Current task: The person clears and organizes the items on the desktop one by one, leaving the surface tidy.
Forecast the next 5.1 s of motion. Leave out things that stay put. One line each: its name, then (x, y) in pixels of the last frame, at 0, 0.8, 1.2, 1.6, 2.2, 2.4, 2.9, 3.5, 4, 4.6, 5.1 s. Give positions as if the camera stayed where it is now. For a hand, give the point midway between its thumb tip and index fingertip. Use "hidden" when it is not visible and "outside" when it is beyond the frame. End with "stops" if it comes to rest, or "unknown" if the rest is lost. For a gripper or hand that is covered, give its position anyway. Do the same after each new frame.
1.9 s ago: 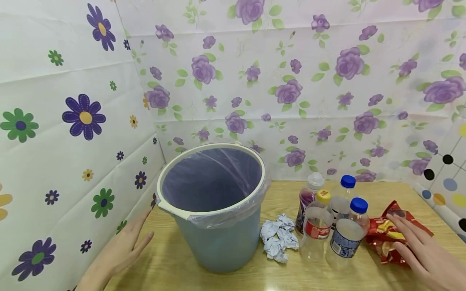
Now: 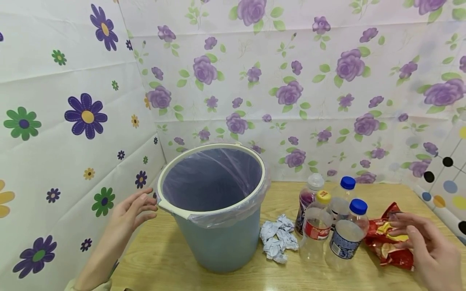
crumpled paper ball: (275, 251) (275, 251) (275, 251) (275, 251) (275, 251) (275, 251) (275, 251) (274, 253) (274, 249) (278, 237) (277, 224)
left hand: (150, 191) (156, 187) (157, 186) stops
right hand: (394, 217) (348, 231) (322, 238) (305, 244) (286, 253) (281, 257) (270, 255) (269, 259) (271, 255) (273, 239) (274, 229)

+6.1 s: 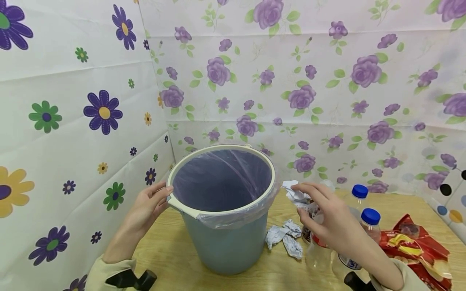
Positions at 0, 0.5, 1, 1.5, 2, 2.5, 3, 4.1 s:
crumpled paper ball: (299, 196) (295, 182) (278, 163) (254, 153) hidden hidden hidden hidden
right hand: (291, 198) (286, 182) (268, 163) (246, 153) (238, 156) (272, 161) (281, 188) (269, 239)

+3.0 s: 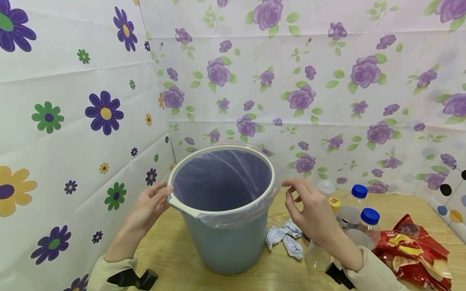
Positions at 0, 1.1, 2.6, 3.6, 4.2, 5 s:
crumpled paper ball: (275, 236) (275, 236) (273, 241) (276, 236) (283, 232) (290, 212)
right hand: (281, 188) (269, 239) (270, 243) (269, 235) (273, 231) (275, 208)

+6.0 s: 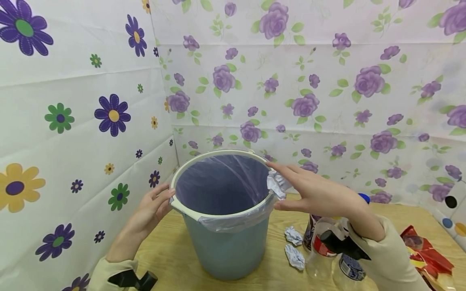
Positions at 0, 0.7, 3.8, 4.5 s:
crumpled paper ball: (277, 184) (249, 205) hidden hidden
crumpled paper ball: (295, 258) (295, 258) hidden (281, 242)
right hand: (265, 181) (242, 177) (280, 253) (275, 236)

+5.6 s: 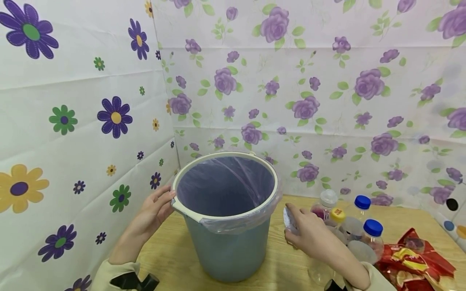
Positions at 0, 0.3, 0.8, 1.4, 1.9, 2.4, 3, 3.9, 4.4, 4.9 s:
crumpled paper ball: (289, 219) (293, 211) (294, 199) (279, 178) (258, 172) hidden hidden hidden hidden hidden
right hand: (282, 216) (284, 205) (283, 192) (270, 172) (247, 170) (252, 178) (276, 181) (277, 207) (276, 229) (278, 238)

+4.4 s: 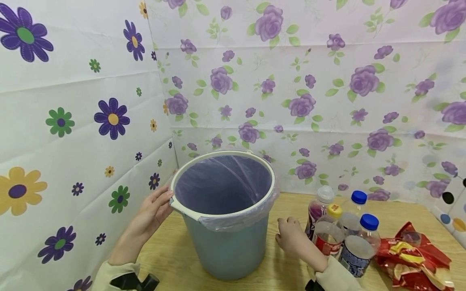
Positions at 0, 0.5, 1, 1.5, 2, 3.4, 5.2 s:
right hand: (275, 226) (277, 236) (277, 241) (277, 247) (278, 248) (274, 221) unknown

